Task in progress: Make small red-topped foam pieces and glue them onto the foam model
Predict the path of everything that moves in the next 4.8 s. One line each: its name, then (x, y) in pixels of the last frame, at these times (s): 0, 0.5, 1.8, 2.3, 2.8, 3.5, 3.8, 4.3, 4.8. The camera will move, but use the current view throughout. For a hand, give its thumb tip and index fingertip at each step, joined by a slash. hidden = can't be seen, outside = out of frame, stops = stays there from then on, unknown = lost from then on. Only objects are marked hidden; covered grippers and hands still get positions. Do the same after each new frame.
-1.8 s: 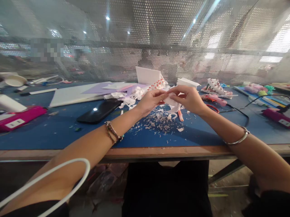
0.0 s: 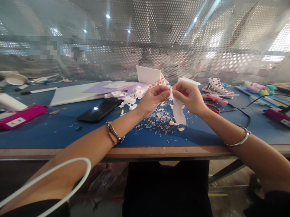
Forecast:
white paper strip: (177, 107) (176, 102) (175, 99) (175, 99) (176, 100) (174, 101) (174, 101) (176, 99) (179, 105)
left hand: (171, 92)/(169, 92) (172, 92)/(173, 94) (165, 88)/(164, 90) (170, 92)/(169, 95) (170, 92)/(170, 96) (171, 97)/(171, 100) (171, 99)/(173, 100) (170, 95)/(173, 93) (170, 92)/(170, 93)
right hand: (172, 92)/(173, 93) (174, 94)/(175, 94) (187, 89)/(183, 84) (171, 97)/(166, 91) (174, 94)/(170, 95) (174, 97)/(174, 97) (173, 97)/(175, 97) (174, 92)/(174, 93) (172, 91)/(174, 93)

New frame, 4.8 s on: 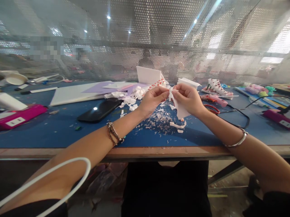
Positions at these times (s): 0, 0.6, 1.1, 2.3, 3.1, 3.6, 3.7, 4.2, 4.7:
white paper strip: (179, 105) (178, 103) (175, 101) (173, 98) (174, 99) (174, 98) (174, 98) (176, 101) (175, 102)
left hand: (170, 93)/(170, 93) (171, 94)/(172, 95) (169, 92)/(170, 95) (170, 94)/(171, 97) (174, 97)/(176, 104) (172, 94)/(174, 94) (172, 95)/(173, 94) (169, 94)/(171, 90) (170, 92)/(172, 91)

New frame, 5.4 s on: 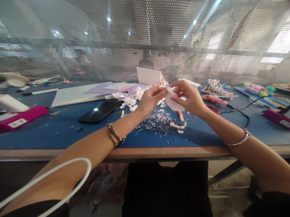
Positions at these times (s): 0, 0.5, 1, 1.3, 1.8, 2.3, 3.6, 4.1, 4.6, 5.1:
left hand: (168, 91)/(169, 90) (168, 91)/(167, 91) (169, 91)/(168, 92) (168, 92)/(170, 93) (170, 93)/(170, 94) (171, 95)/(171, 93) (171, 95)/(173, 95) (169, 91)/(171, 93) stops
right hand: (172, 97)/(170, 89) (174, 94)/(168, 93) (173, 97)/(167, 94) (174, 95)/(168, 93) (174, 93)/(173, 94) (173, 94)/(177, 95) (171, 94)/(177, 94) (174, 95)/(169, 94) (176, 92)/(171, 93) (173, 96)/(169, 93)

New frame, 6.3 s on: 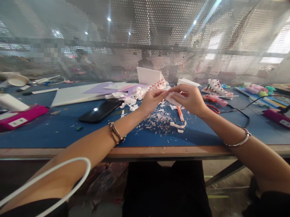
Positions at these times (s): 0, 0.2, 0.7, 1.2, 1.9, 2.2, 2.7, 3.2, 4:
right hand: (174, 94)/(169, 93) (174, 96)/(168, 93) (173, 97)/(169, 97) (173, 98)/(167, 94) (172, 97)/(170, 96) (173, 97)/(169, 96) (172, 96)/(173, 96) (173, 93)/(177, 95) (173, 91)/(176, 94)

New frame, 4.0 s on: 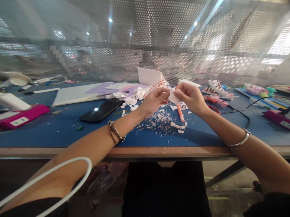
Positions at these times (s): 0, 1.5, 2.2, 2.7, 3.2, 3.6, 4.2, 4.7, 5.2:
pink hot glue gun: (217, 101) (217, 101) (217, 101) (217, 101) (217, 101) (217, 101) (217, 101) (217, 101) (217, 94)
left hand: (170, 93)/(171, 94) (170, 94)/(169, 100) (173, 96)/(177, 100) (171, 94)/(174, 97) (170, 94)/(174, 92) (171, 98)/(175, 95) (173, 98)/(174, 92) (173, 104)/(175, 101) (171, 102)/(172, 100)
right hand: (174, 91)/(176, 94) (176, 94)/(172, 95) (173, 95)/(178, 96) (175, 92)/(176, 93) (172, 99)/(175, 99) (172, 98)/(179, 97) (175, 94)/(176, 95) unknown

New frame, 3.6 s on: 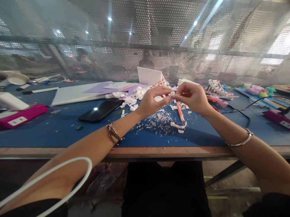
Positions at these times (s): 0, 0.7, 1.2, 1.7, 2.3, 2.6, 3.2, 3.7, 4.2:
white paper strip: (172, 94) (173, 95) (173, 99) (173, 99) (170, 96) (170, 96) (170, 96) (170, 95) (175, 99)
pink hot glue gun: (217, 101) (217, 101) (217, 101) (217, 93) (199, 80) (197, 82) (195, 83) (200, 80) hidden
left hand: (171, 97)/(175, 95) (173, 97)/(174, 92) (173, 104)/(175, 101) (171, 102)/(172, 99) (167, 97)/(167, 97) (168, 97)/(168, 97) (167, 97)/(168, 97) (166, 97)/(166, 96) (173, 102)/(172, 100)

